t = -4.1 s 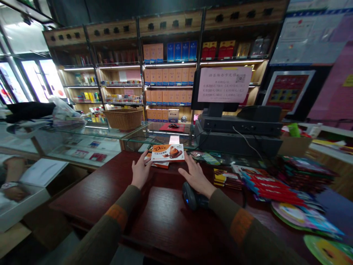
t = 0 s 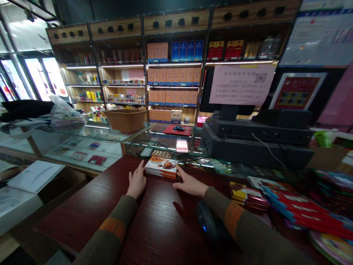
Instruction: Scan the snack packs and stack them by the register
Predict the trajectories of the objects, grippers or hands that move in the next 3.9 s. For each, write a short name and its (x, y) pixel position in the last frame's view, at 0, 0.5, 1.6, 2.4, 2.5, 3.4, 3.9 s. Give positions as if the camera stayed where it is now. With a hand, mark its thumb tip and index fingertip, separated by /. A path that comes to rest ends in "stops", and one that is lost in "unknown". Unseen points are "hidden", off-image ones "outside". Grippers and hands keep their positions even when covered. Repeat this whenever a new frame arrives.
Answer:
left hand: (142, 179)/(143, 161) (144, 174)/(146, 159) (182, 180)/(188, 166) (199, 179)/(206, 170) (204, 177)/(210, 170) unknown
right hand: (174, 187)/(175, 163) (187, 187)/(187, 164) (238, 192)/(232, 172) (263, 194)/(257, 176) (267, 193)/(261, 174) (273, 180)/(268, 179) (274, 181)/(271, 183)

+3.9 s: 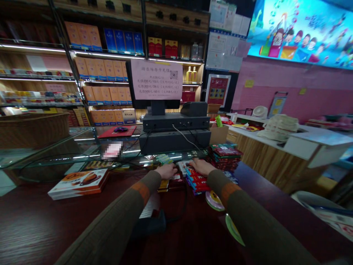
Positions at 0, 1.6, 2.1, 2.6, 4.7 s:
white and orange Dove chocolate box: (185, 166) (184, 166) (186, 164) (178, 160) (161, 168)
red snack pack: (194, 174) (191, 175) (187, 170) (185, 170) (171, 186)
left hand: (176, 170)/(175, 169) (173, 173)/(172, 164) (173, 172)/(174, 163) (166, 167)/(164, 156) (141, 174)/(145, 164)
right hand: (190, 162)/(192, 164) (192, 166)/(189, 159) (196, 165)/(196, 163) (191, 157)/(194, 155) (175, 158)/(174, 156)

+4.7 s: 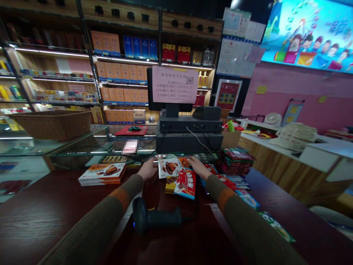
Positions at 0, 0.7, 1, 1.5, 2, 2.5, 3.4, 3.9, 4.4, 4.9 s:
white and orange Dove chocolate box: (173, 166) (163, 158) (155, 155) (141, 157) (139, 166) (139, 169) (145, 168) (145, 168) (142, 173) (134, 176)
left hand: (156, 170)/(159, 162) (145, 165)/(146, 154) (136, 163)/(135, 151) (126, 170)/(118, 151) (123, 179)/(116, 162) (122, 178)/(120, 173) (123, 181)/(119, 165) (125, 181)/(119, 165) (122, 183)/(118, 169) (121, 184)/(123, 173)
right hand: (188, 159)/(186, 157) (179, 153)/(180, 145) (172, 151)/(174, 141) (158, 155)/(163, 142) (154, 157)/(157, 149) (154, 161)/(154, 158) (162, 160)/(160, 165) (164, 160)/(162, 162) (160, 163)/(157, 163) (145, 180)/(139, 164)

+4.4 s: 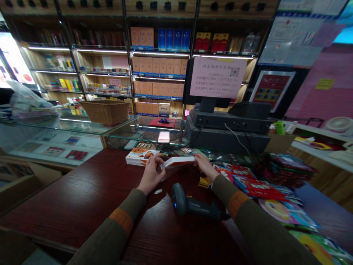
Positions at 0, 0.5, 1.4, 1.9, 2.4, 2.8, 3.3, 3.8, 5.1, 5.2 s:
black handheld barcode scanner: (192, 205) (192, 205) (192, 205) (189, 204) (189, 198) (196, 189) (196, 190) (190, 202) stops
left hand: (162, 167)/(161, 155) (162, 168)/(165, 159) (165, 166)/(164, 157) (163, 166)/(162, 160) (164, 166)/(163, 160) (165, 168)/(166, 159) (165, 168)/(166, 160) (165, 168)/(165, 158) (158, 162)/(156, 158) (158, 161)/(156, 157)
right hand: (194, 156)/(190, 155) (184, 169)/(179, 153) (190, 172)/(185, 154) (193, 222)/(189, 181) (197, 208)/(191, 180) (201, 198)/(202, 171) (202, 201)/(203, 172) (199, 212)/(192, 183) (191, 165)/(191, 161) (192, 164)/(192, 162)

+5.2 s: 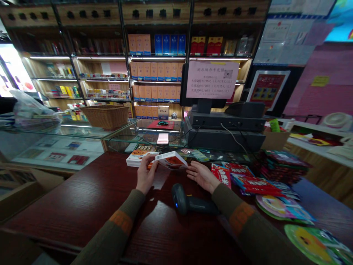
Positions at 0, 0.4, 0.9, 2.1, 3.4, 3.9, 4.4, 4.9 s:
white and orange Dove chocolate box: (172, 160) (172, 158) (169, 157) (143, 154) stops
left hand: (157, 162)/(155, 157) (154, 161)/(155, 157) (151, 159)/(150, 154) (125, 159)/(127, 155) (126, 160)/(128, 154) (122, 157)/(125, 151) (138, 156)/(142, 149) (165, 158)/(169, 153)
right hand: (189, 163)/(190, 162) (191, 162)/(189, 161) (189, 158)/(188, 156) (151, 156)/(153, 151) (151, 159)/(151, 154) (157, 159)/(157, 154) (173, 158)/(171, 154) (199, 157)/(194, 154)

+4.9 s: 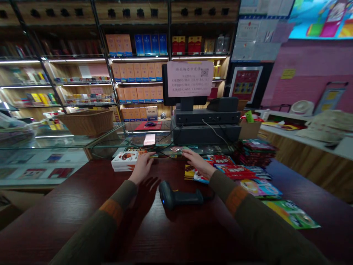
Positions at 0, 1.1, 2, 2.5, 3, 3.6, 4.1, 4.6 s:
red snack pack: (202, 174) (207, 169) (196, 161) (175, 159) (167, 158) (167, 159) (166, 160) (163, 161)
left hand: (152, 159)/(156, 153) (200, 180)/(200, 164) (187, 169)/(190, 161) (165, 166)/(166, 155) (155, 163)/(154, 155) (159, 170)/(154, 153) (158, 170)/(155, 154) (156, 172)/(152, 157)
right hand: (183, 154)/(179, 151) (212, 157)/(208, 154) (207, 155)/(201, 154) (192, 155)/(188, 151) (183, 157)/(181, 151) (181, 159)/(179, 151) (180, 160)/(179, 151) (180, 166)/(178, 156)

